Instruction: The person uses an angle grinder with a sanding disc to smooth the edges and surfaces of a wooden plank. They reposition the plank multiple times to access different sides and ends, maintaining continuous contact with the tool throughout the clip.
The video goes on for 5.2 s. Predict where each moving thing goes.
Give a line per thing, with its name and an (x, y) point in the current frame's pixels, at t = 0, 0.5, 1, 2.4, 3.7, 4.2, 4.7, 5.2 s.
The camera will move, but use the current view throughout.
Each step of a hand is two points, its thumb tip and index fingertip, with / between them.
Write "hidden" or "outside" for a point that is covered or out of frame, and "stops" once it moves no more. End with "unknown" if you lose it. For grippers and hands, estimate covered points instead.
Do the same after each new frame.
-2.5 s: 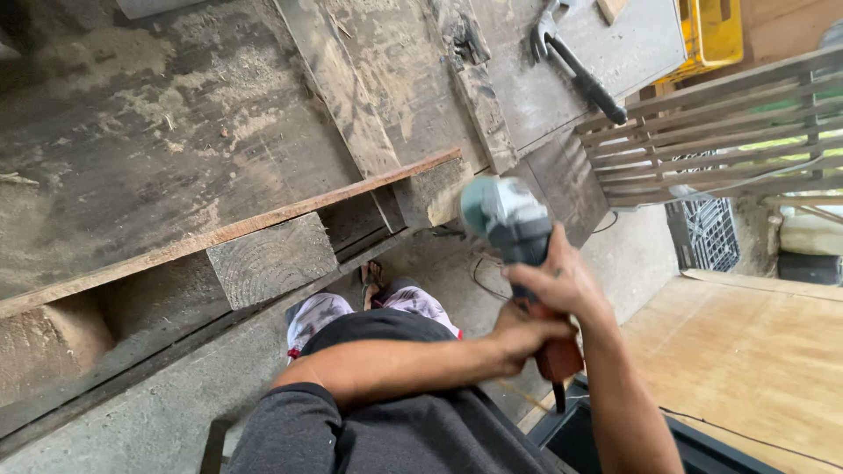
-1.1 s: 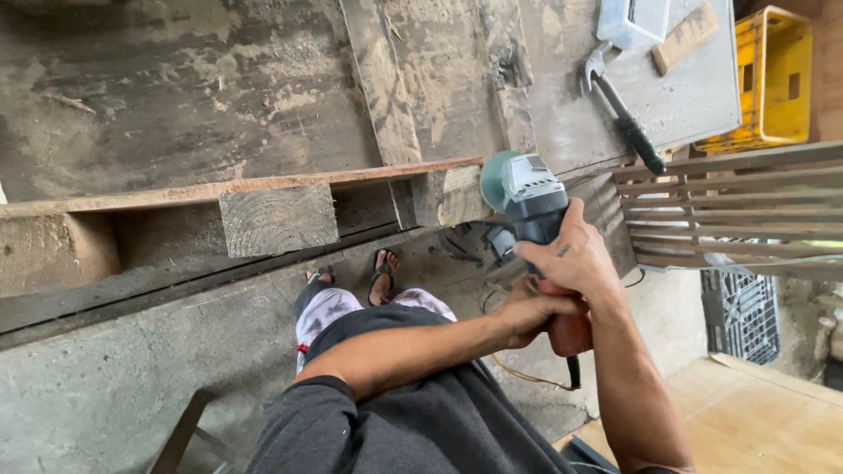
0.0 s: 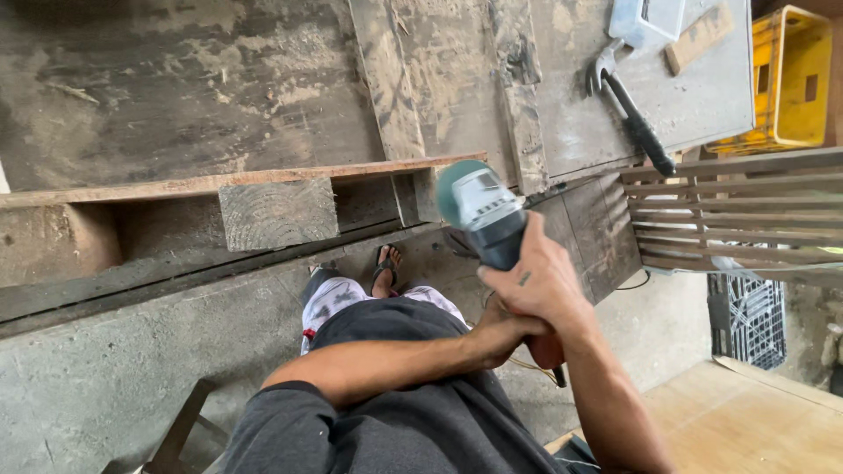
angle grinder: (504, 248) (503, 252) (533, 220) (402, 269) (440, 296) (423, 287) (433, 280) (445, 260)
left hand: (550, 327)/(552, 290) (548, 332)/(551, 296) (567, 298)/(567, 270) (455, 361)/(458, 311) (467, 389)/(470, 350) (469, 382)/(471, 345) (489, 362)/(485, 328) (498, 348)/(498, 319)
right hand: (491, 267)/(534, 224) (492, 273)/(535, 228) (515, 244)/(560, 209) (366, 304)/(417, 245) (409, 316)/(461, 274) (397, 312)/(447, 258) (405, 302)/(453, 246) (416, 289)/(468, 238)

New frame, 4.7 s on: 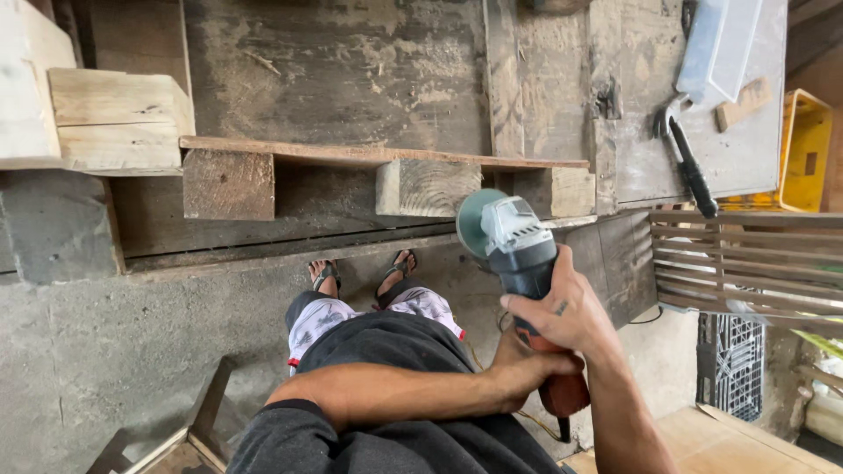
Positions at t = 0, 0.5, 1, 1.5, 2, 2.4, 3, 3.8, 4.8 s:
angle grinder: (528, 276) (538, 261) (539, 227) (538, 212) (521, 210) (507, 208) (524, 225) (475, 252) (550, 238)
left hand: (575, 356)/(571, 326) (579, 345)/(577, 320) (579, 307)/(578, 282) (578, 290)/(580, 272) (565, 287)/(566, 267) (554, 289)/(555, 268) (563, 307)/(564, 284) (523, 340)/(526, 303) (572, 326)/(574, 302)
right hand: (508, 292)/(550, 249) (515, 282)/(563, 244) (510, 248)/(560, 213) (507, 234)/(557, 200) (493, 234)/(544, 191) (485, 236)/(532, 193) (494, 251)/(545, 212) (462, 279)/(509, 234) (520, 257)/(573, 231)

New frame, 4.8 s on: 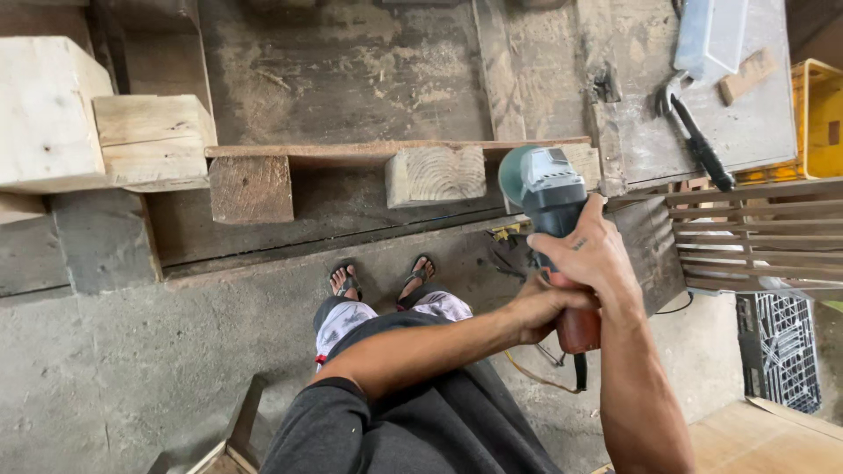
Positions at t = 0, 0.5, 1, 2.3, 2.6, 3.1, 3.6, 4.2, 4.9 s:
angle grinder: (558, 221) (520, 204) (497, 196) (402, 199) (376, 205) (382, 191) (356, 197) (360, 197) (348, 200)
left hand: (590, 306)/(590, 283) (562, 287)/(561, 263) (547, 272)/(547, 248) (448, 279)/(455, 250) (432, 273)/(439, 245) (431, 267)/(436, 239) (422, 269)/(428, 247) (423, 261)/(425, 239) (429, 262)/(429, 238)
right hand: (530, 241)/(580, 212) (497, 231)/(546, 195) (481, 222)/(524, 183) (371, 230)/(418, 182) (359, 227)/(402, 176) (358, 222)/(401, 174) (343, 229)/(385, 180) (338, 226)/(378, 174) (343, 239)/(372, 181)

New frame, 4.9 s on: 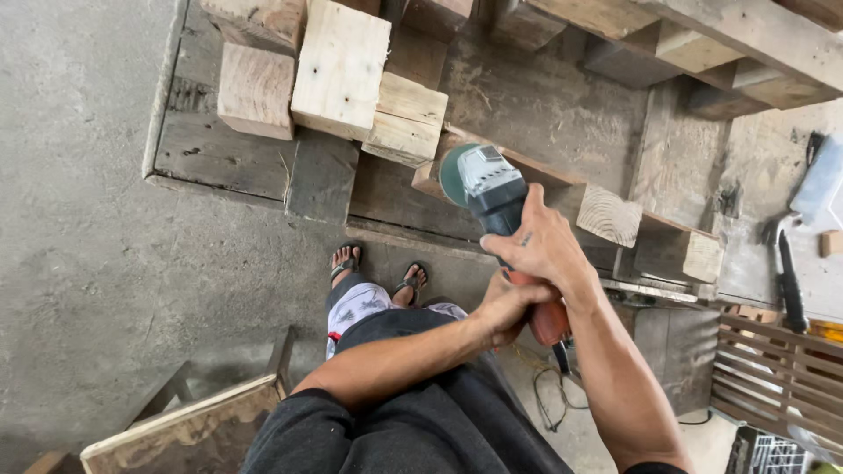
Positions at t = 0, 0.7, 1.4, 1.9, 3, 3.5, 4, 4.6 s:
angle grinder: (503, 219) (515, 236) (494, 258) (498, 271) (534, 242) (534, 206) (511, 179) (521, 179)
left hand: (554, 298)/(555, 276) (554, 313)/(556, 283) (525, 336)/(526, 307) (519, 351)/(523, 315) (584, 306)/(577, 277) (583, 274)/(581, 256) (566, 249)/(565, 227) (569, 246)/(570, 227)
right hand: (493, 250)/(531, 211) (495, 261)/(538, 224) (476, 279)/(517, 243) (477, 286)/(522, 253) (518, 254)/(551, 217) (517, 231)/(549, 188) (499, 208)/(539, 168) (504, 202)/(548, 161)

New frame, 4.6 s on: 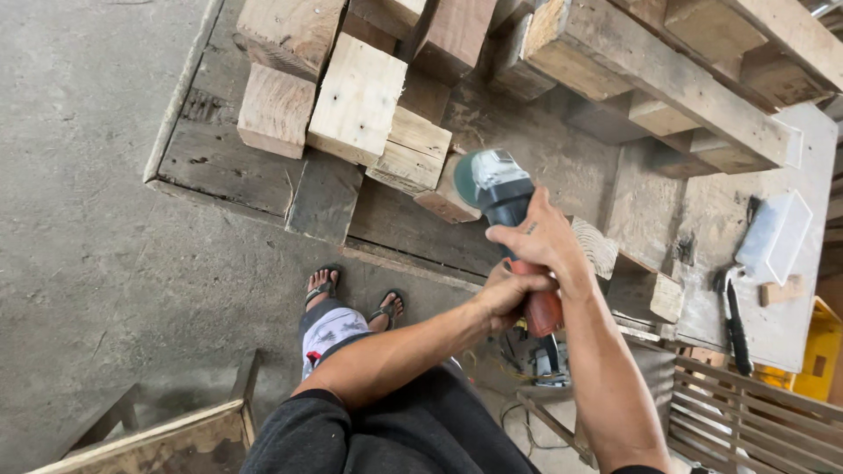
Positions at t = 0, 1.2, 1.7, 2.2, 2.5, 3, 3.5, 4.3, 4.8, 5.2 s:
angle grinder: (510, 216) (514, 231) (492, 238) (485, 240) (526, 255) (534, 225) (521, 283) (621, 443) outside outside
wooden plank with three blocks: (587, 234) (587, 234) (587, 234) (587, 234) (587, 234) (587, 234) (587, 234) (587, 234) (523, 212) (615, 275)
left hand: (552, 281)/(552, 264) (551, 303)/(553, 285) (526, 314)/(532, 292) (516, 319)/(524, 298) (547, 328)/(550, 308) (555, 292)/(558, 273) (543, 352)/(546, 327) (575, 326)/(593, 279) (595, 242)/(592, 243) (631, 342)/(632, 348)
right hand: (493, 235)/(534, 202) (495, 250)/(539, 223) (478, 256)/(522, 231) (471, 259)/(513, 235) (502, 268)/(548, 249) (508, 235)/(554, 216) (506, 300)/(540, 266) (614, 442)/(622, 429) outside/(620, 469) outside/(618, 458)

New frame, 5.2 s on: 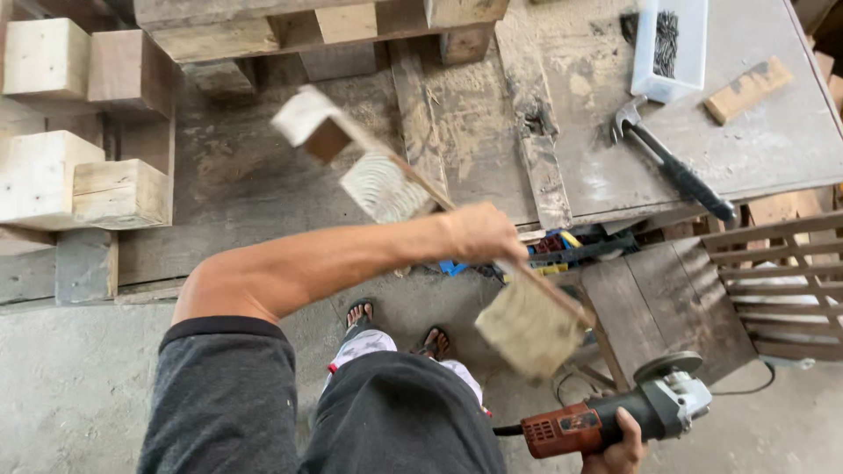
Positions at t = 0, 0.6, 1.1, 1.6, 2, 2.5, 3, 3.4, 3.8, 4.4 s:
angle grinder: (619, 416) (606, 384) (582, 339) (497, 273) (423, 260) (324, 273) (276, 299) (319, 265) (317, 272) (350, 259)
wooden plank with three blocks: (415, 194) (339, 174) (323, 163) (327, 160) (308, 161) stops
left hand: (503, 252)/(511, 258) (279, 262)/(286, 263) (257, 260)/(233, 227) (241, 244)/(247, 222) (403, 343)/(408, 304) (382, 304)/(376, 289) (341, 320)/(338, 301) (373, 305)/(372, 284) (378, 300)/(378, 283) (399, 301)/(393, 276)
right hand: (624, 411)/(617, 390) (606, 380)/(604, 364) (576, 335)/(579, 319) (487, 283)/(494, 263) (408, 272)/(419, 249) (306, 297)/(324, 252) (263, 327)/(284, 276) (296, 297)/(321, 246) (302, 299)/(325, 251) (331, 280)/(358, 236)

